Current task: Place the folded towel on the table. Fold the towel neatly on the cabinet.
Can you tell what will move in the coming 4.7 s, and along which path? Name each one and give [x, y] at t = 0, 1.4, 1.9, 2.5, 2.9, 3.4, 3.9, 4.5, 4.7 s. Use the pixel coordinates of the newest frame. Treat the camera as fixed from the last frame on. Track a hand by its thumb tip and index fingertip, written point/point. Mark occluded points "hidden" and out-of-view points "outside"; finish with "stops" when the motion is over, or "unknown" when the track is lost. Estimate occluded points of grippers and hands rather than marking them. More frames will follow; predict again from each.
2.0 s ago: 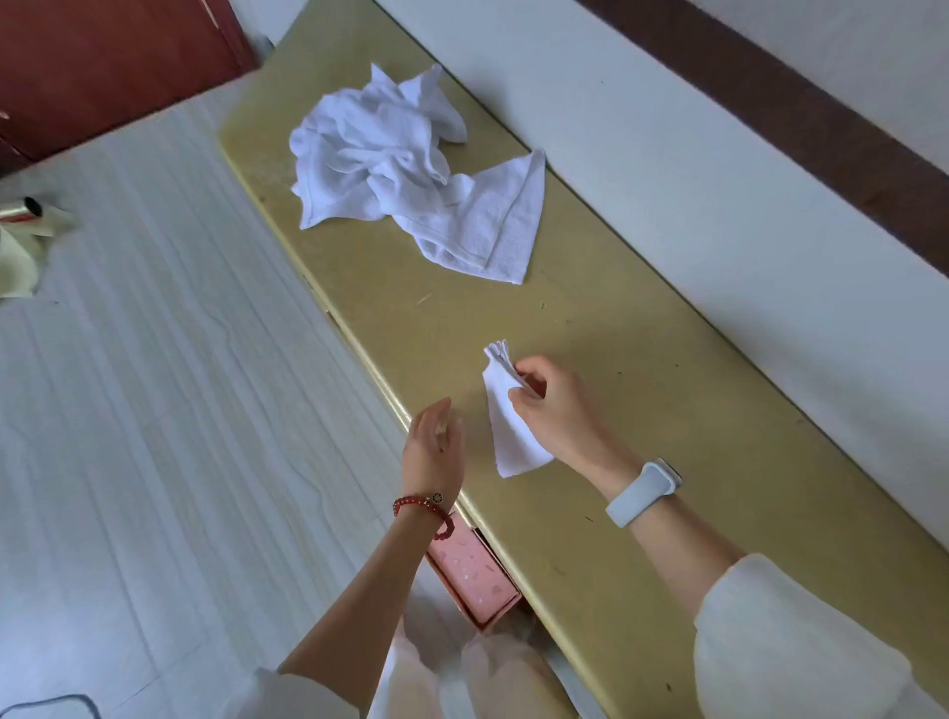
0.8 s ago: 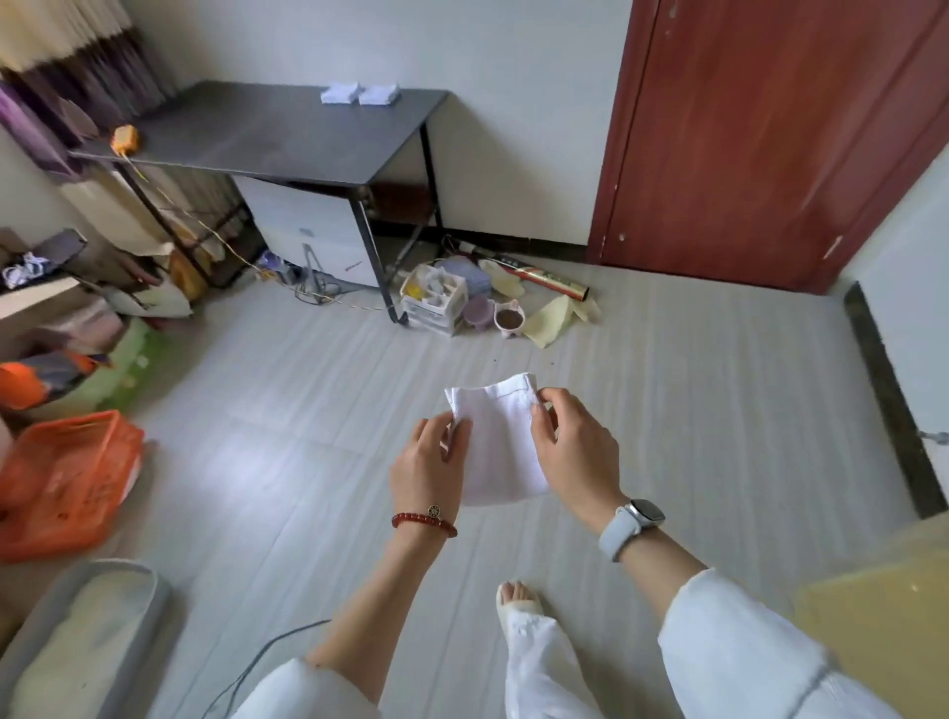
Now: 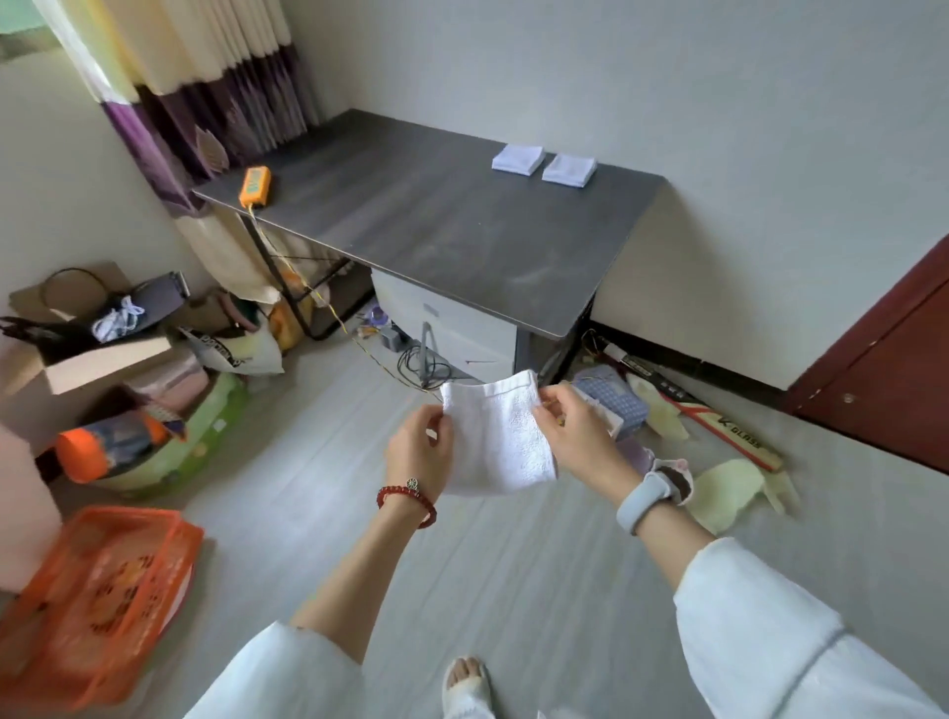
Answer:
small white towel: [495, 434] [572, 151] [571, 171] [570, 171] [578, 172] [578, 172] hidden hidden hidden
left hand: [441, 417]/[451, 418] [555, 138]/[557, 143] [553, 158]/[554, 163] [564, 167]/[564, 157] [572, 134]/[576, 125] [753, 245]/[768, 252] outside unknown
right hand: [533, 405]/[532, 399] [595, 145]/[594, 147] [593, 165]/[593, 168] [580, 169]/[593, 159] [619, 136]/[623, 132] [829, 287]/[830, 285] outside unknown

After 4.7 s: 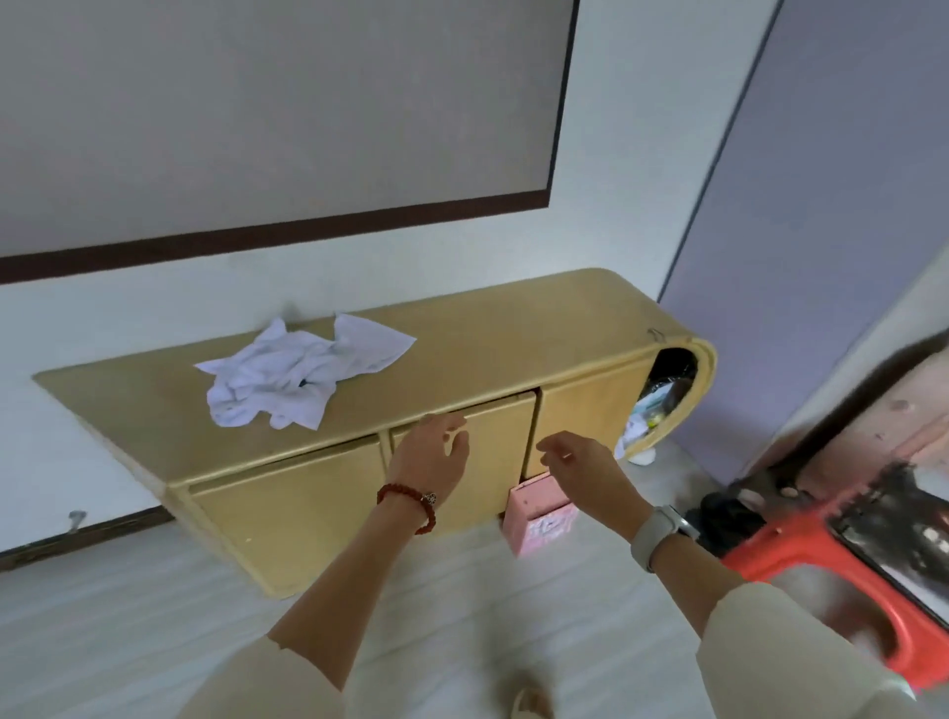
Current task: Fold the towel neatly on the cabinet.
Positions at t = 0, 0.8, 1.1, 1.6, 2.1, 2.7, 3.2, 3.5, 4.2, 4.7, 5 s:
small white towel: [368, 344] [368, 344] [368, 344] [435, 321] [469, 278] [422, 257] [516, 345] [512, 341] [499, 357] stops
left hand: [462, 431]/[466, 421] [407, 383]/[383, 376] [412, 377]/[380, 379] [447, 311]/[434, 309] [447, 269]/[444, 271] [413, 280]/[407, 282] [518, 379]/[515, 388] [488, 367]/[493, 365] [452, 371]/[451, 372] stops
right hand: [553, 454]/[535, 448] [438, 353]/[425, 350] [416, 355]/[405, 349] [444, 289]/[439, 301] [461, 213]/[455, 221] [453, 214]/[444, 215] [546, 318]/[541, 326] [529, 306]/[523, 310] [499, 314]/[494, 318] [506, 314]/[500, 318] [508, 317]/[503, 321]

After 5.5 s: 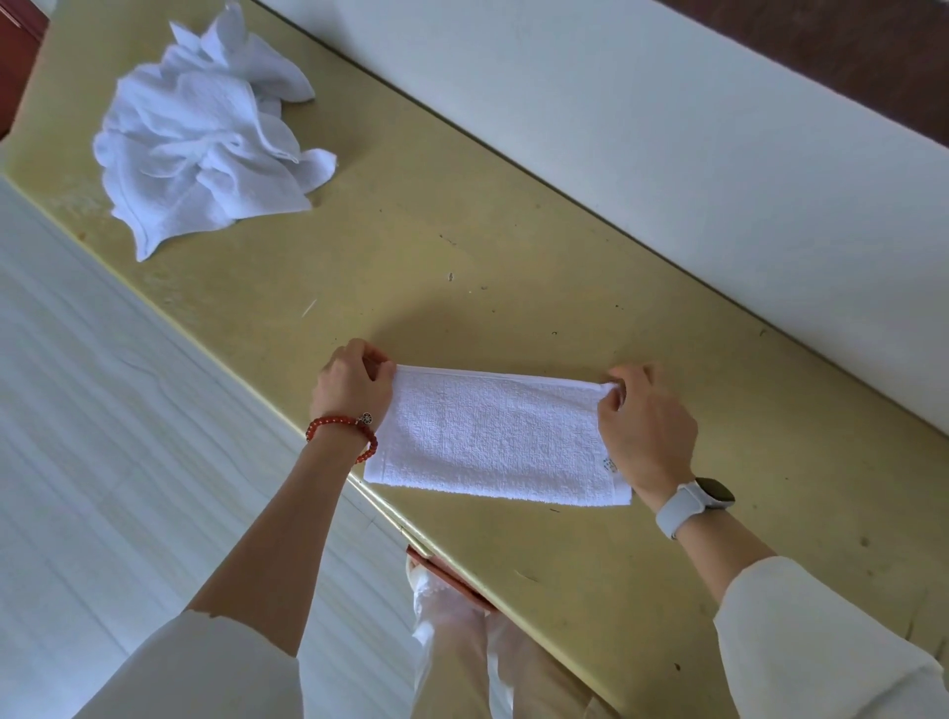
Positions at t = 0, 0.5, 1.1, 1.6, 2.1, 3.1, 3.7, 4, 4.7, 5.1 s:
small white towel: [497, 436] [491, 431] [501, 437] [498, 436] [496, 417] [489, 408] [479, 388] [484, 407] [482, 383] [482, 381]
left hand: [382, 362]/[382, 361] [381, 361]/[384, 360] [498, 454]/[494, 414] [496, 472]/[491, 473] [419, 429]/[442, 427] [497, 511]/[491, 513] [433, 395]/[439, 411] [413, 402]/[425, 423] [418, 347]/[419, 355] [416, 343]/[412, 357]
right hand: [621, 392]/[615, 378] [519, 409]/[513, 387] [559, 399]/[554, 379] [582, 483]/[579, 477] [573, 529]/[542, 503] [588, 485]/[581, 488] [554, 428]/[560, 431] [547, 417]/[560, 436] [515, 324]/[526, 343] [511, 319]/[523, 335]

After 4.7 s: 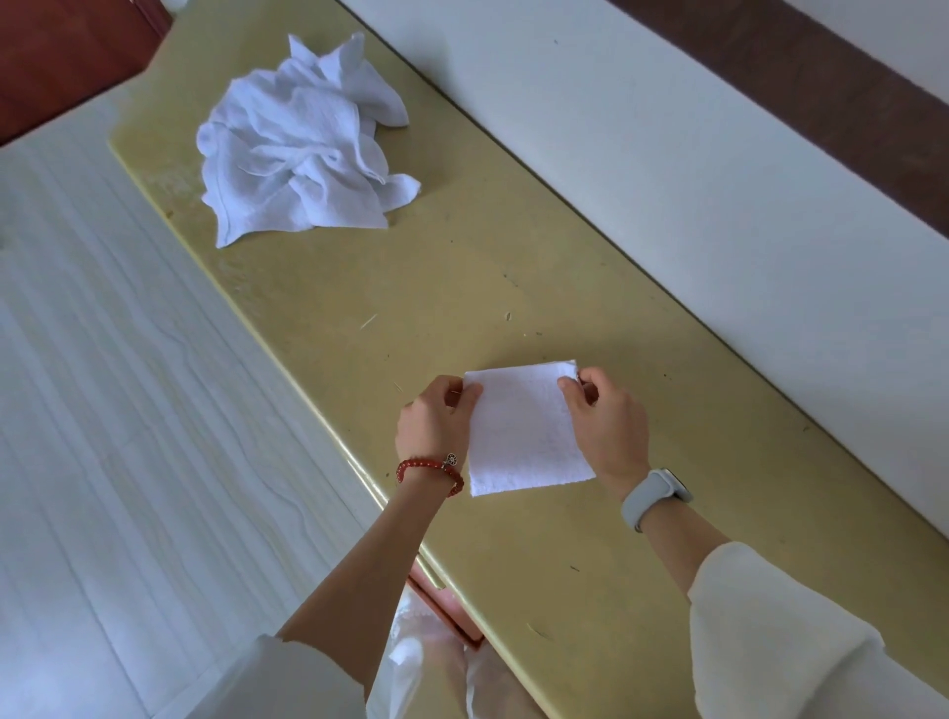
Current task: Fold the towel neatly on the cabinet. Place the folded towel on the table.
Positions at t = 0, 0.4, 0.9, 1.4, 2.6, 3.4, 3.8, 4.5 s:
small white towel: [523, 427] [523, 421] [520, 421] [515, 425] [508, 439] [228, 486] outside hidden
left hand: [469, 381]/[466, 387] [465, 375]/[458, 387] [474, 409]/[476, 384] [498, 433]/[472, 390] [431, 408]/[424, 379] [232, 449]/[245, 439] outside outside
right hand: [566, 375]/[572, 395] [562, 369]/[569, 386] [565, 399]/[545, 373] [534, 417]/[526, 378] [526, 405]/[517, 398] [361, 423]/[361, 405] outside outside

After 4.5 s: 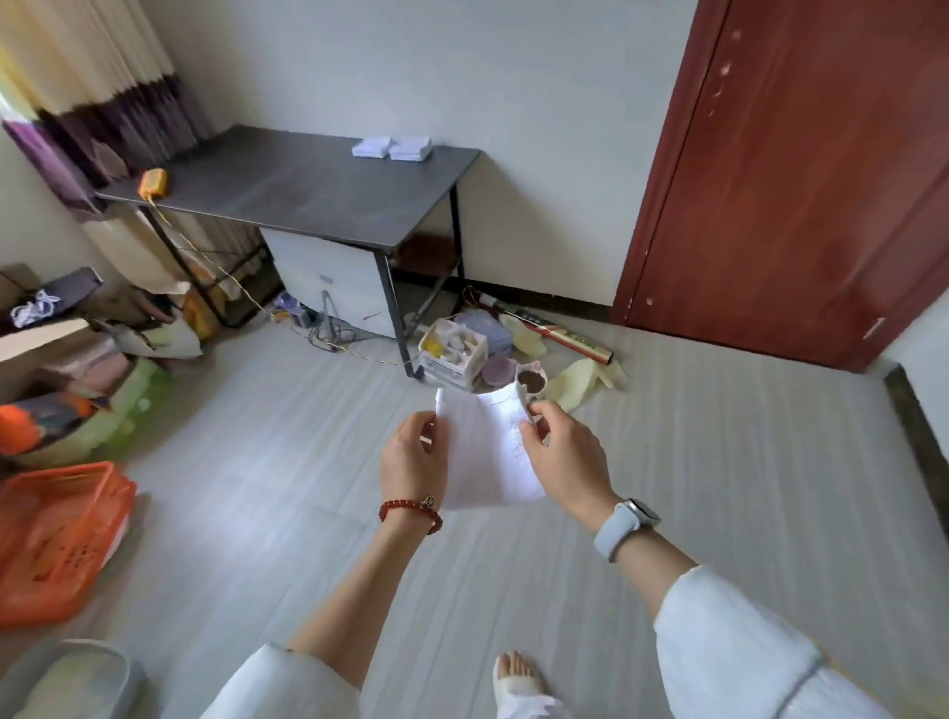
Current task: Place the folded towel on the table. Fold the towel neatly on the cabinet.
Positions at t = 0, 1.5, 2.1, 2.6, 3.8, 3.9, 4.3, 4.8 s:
small white towel: [486, 448] [361, 143] [406, 132] [412, 144] [412, 145] [412, 145] [412, 145] hidden
left hand: [435, 423]/[440, 422] [353, 142]/[357, 145] [399, 129]/[403, 134] [403, 142]/[405, 147] [407, 117]/[413, 118] [412, 108]/[418, 110] [469, 107]/[485, 111] [583, 307]/[608, 320]
right hand: [526, 419]/[529, 413] [379, 139]/[379, 143] [423, 131]/[424, 133] [429, 142]/[430, 143] [428, 120]/[430, 121] [434, 113]/[435, 115] [494, 137]/[498, 139] [552, 379]/[571, 383]

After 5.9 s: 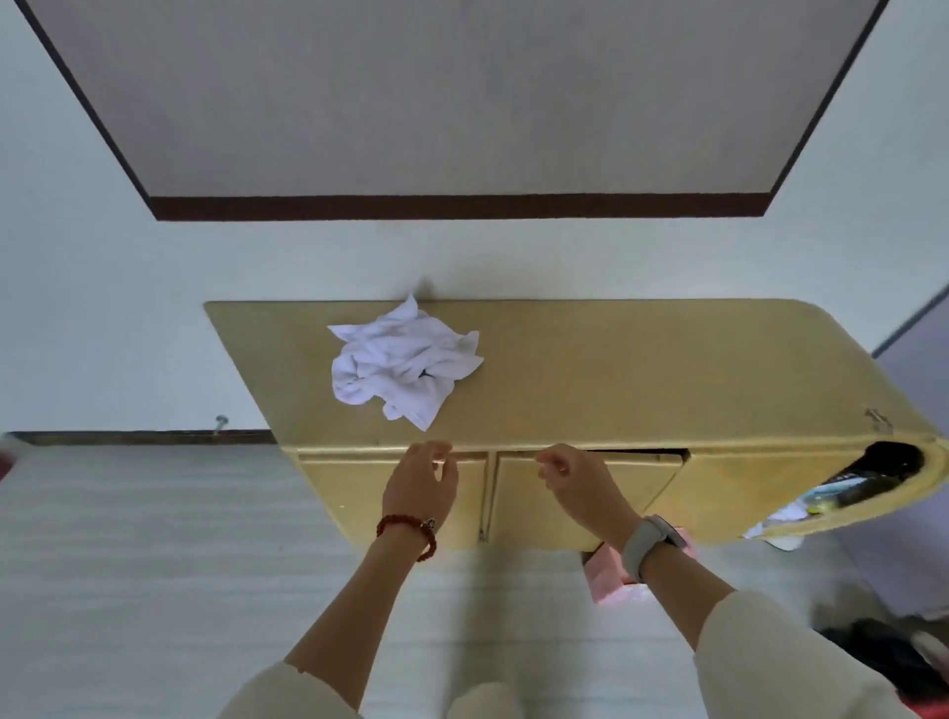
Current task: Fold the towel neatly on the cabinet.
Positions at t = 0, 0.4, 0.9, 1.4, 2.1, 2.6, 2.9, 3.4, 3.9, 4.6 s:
small white towel: [415, 388] [415, 388] [417, 364] [490, 306] [582, 292] [603, 347] [647, 394] [632, 390] [620, 397] [619, 400]
left hand: [450, 456]/[452, 445] [447, 415]/[432, 402] [407, 340]/[409, 346] [460, 255]/[467, 249] [535, 254]/[526, 254] [591, 382]/[588, 379] [642, 433]/[639, 435] [587, 392]/[586, 390] [563, 385]/[561, 385] [561, 385]/[557, 389]
right hand: [548, 466]/[535, 463] [474, 395]/[466, 395] [428, 353]/[425, 350] [522, 253]/[515, 256] [640, 205]/[632, 208] [683, 323]/[674, 326] [721, 372]/[710, 381] [667, 335]/[662, 340] [649, 338]/[644, 343] [650, 342]/[648, 344]

